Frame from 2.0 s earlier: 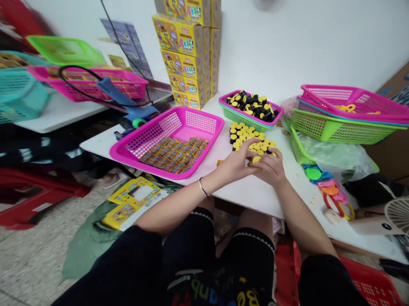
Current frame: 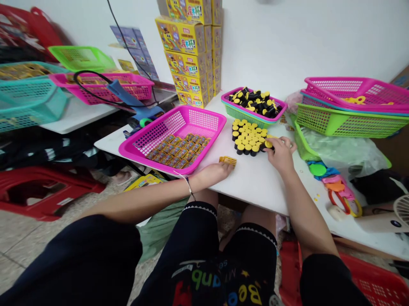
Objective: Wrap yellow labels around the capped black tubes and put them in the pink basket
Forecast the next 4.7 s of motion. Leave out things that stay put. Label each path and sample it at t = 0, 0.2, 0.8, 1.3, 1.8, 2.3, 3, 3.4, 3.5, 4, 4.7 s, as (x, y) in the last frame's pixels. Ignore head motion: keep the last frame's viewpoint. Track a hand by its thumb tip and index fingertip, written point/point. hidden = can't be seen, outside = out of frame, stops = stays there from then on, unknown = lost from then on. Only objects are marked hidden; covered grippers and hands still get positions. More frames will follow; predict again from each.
yellow-capped black tube: (268, 144) (269, 144) (278, 141) (274, 138) (271, 141) (268, 143) (266, 144) (266, 141) (265, 140) (256, 148) (254, 148)
yellow printed label sleeve: (228, 162) (228, 162) (272, 144) (262, 144) (260, 145) (258, 146) (257, 147) (257, 143) (256, 143) (256, 152) (254, 153)
left hand: (224, 169)/(229, 170) (222, 169)/(223, 173) (271, 143)/(265, 157) (256, 140)/(255, 155) (254, 142)/(253, 153) (265, 149)/(265, 151) (265, 153)/(262, 151) (267, 148)/(262, 150) (266, 147)/(262, 149) (265, 155)/(261, 147) (259, 152)/(257, 138)
right hand: (266, 147)/(265, 140) (266, 146)/(266, 140) (271, 140)/(276, 136) (283, 132)/(281, 134) (277, 136)/(276, 136) (267, 149)/(269, 138) (267, 149)/(267, 141) (269, 146)/(268, 138) (268, 144)/(266, 139) (254, 156)/(254, 145) (254, 156)/(250, 150)

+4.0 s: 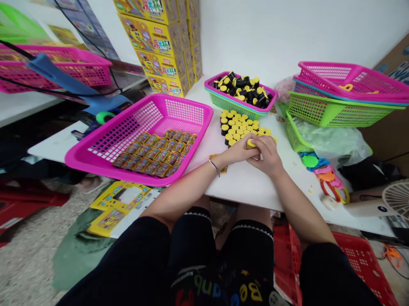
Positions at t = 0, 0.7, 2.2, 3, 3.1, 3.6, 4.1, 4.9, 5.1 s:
yellow-capped black tube: (251, 144) (249, 145) (160, 129) hidden hidden hidden hidden hidden hidden
yellow printed label sleeve: (252, 150) (249, 150) (160, 132) hidden hidden hidden hidden hidden hidden
yellow-capped black tube: hidden hidden hidden (269, 147) (267, 146) (270, 138) (271, 138) (266, 135) (263, 138)
yellow printed label sleeve: hidden hidden hidden hidden hidden hidden (232, 172) (255, 141) (256, 140)
left hand: (262, 152)/(257, 143) (255, 149)/(251, 133) (167, 127)/(166, 127) (219, 174)/(226, 172) (217, 174)/(226, 170) (212, 204)/(226, 197) (234, 175)/(236, 174) (251, 142)/(254, 142) (250, 141)/(255, 131)
right hand: (249, 153)/(249, 142) (249, 153)/(245, 148) (270, 138)/(273, 138) (263, 148)/(268, 144) (263, 148)/(267, 143) (265, 139)/(269, 135) (265, 139)/(269, 133) (275, 130)/(268, 130) (268, 134)/(264, 132)

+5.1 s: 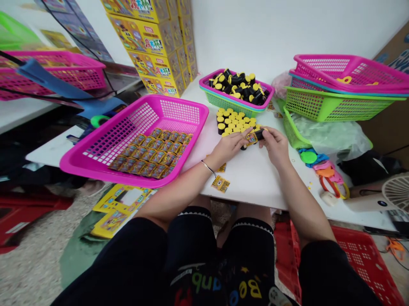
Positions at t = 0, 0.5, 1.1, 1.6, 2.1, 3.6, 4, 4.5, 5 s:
yellow-capped black tube: (259, 135) (255, 140) (249, 142) (247, 145) (243, 145) hidden hidden hidden hidden
yellow printed label sleeve: (252, 138) (245, 142) (242, 143) (246, 149) (243, 151) hidden hidden hidden hidden
yellow-capped black tube: hidden hidden hidden hidden hidden (279, 131) (267, 133) stops
left hand: (246, 139)/(251, 129) (254, 150)/(248, 119) (254, 150)/(244, 117) (254, 145)/(250, 130) (250, 153)/(251, 128) (168, 118)/(157, 99) (220, 203)/(227, 190) (219, 181)/(226, 183) (259, 133)/(249, 143)
right hand: (263, 132)/(260, 129) (255, 148)/(255, 134) (256, 144)/(244, 137) (244, 153)/(245, 137) (242, 155)/(239, 146) (275, 133)/(276, 124) (263, 135)/(262, 127) (263, 134)/(264, 126) (263, 132)/(268, 123)

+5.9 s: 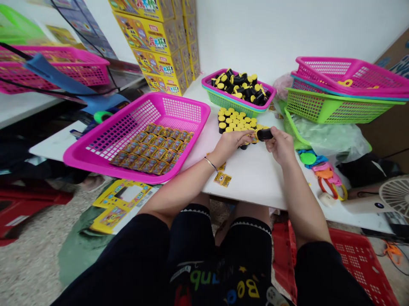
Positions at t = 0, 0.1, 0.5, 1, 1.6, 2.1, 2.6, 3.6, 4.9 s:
yellow-capped black tube: (265, 134) (265, 134) (265, 136) (261, 136) (273, 129) (264, 136) (253, 141) (243, 142) (188, 125)
yellow printed label sleeve: (253, 136) (253, 136) (253, 136) (253, 138) (253, 137) (254, 136) (247, 144) (243, 146) (188, 128)
left hand: (248, 138)/(253, 132) (249, 139)/(253, 132) (248, 139)/(254, 130) (256, 144)/(259, 132) (253, 138)/(257, 130) (252, 138)/(256, 130) (256, 150)/(258, 131) (249, 147)/(245, 129) (197, 123)/(193, 121)
right hand: (273, 126)/(269, 137) (273, 126)/(270, 136) (272, 127)/(267, 137) (263, 135)/(266, 133) (282, 122)/(276, 128) (269, 129)/(267, 134) (249, 139)/(264, 146) (241, 151)/(241, 138) (263, 140)/(263, 134)

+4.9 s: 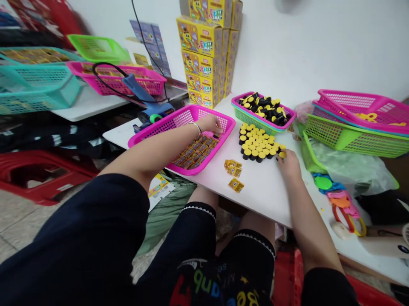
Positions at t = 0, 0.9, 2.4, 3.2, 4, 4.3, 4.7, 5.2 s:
yellow-capped black tube: (282, 156) (286, 154) (283, 147) (272, 152) (272, 152) (270, 151) (268, 151) (263, 153)
yellow printed label sleeve: (236, 185) (236, 185) (269, 152) (264, 154) (266, 153) (264, 152) (263, 152) (263, 159)
left hand: (223, 133)/(220, 131) (223, 132)/(227, 120) (264, 156)/(269, 146) (271, 159)/(267, 135) (267, 157)/(271, 142) (270, 156)/(267, 136) (273, 157)/(264, 139) (267, 160)/(267, 143)
right hand: (279, 156)/(279, 151) (283, 154)/(282, 150) (291, 146)/(288, 142) (273, 156)/(275, 152) (270, 155)/(273, 149) (267, 154)/(274, 148) (262, 161)/(268, 148) (261, 162)/(260, 150)

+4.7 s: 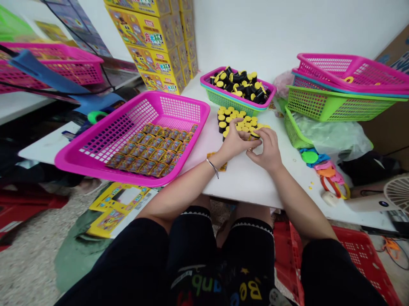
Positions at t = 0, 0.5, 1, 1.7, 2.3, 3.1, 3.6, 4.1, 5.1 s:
yellow-capped black tube: (253, 136) (248, 139) (248, 142) (247, 143) (253, 138) (246, 147) (248, 144) (247, 149) (230, 164)
yellow printed label sleeve: (247, 138) (249, 145) (249, 147) (247, 147) (247, 138) (243, 145) (245, 144) (245, 149) (220, 162)
left hand: (259, 142)/(246, 122) (253, 146)/(250, 127) (254, 153)/(258, 128) (254, 150)/(253, 128) (262, 146)/(251, 121) (248, 152)/(249, 133) (251, 153)/(250, 131) (249, 158)/(252, 135) (246, 177)/(240, 165)
right hand: (248, 148)/(252, 132) (247, 150)/(244, 137) (248, 153)/(247, 143) (248, 150)/(243, 143) (249, 148)/(252, 137) (250, 145)/(249, 145) (255, 140)/(251, 138) (254, 147)/(249, 148) (262, 137)/(258, 134)

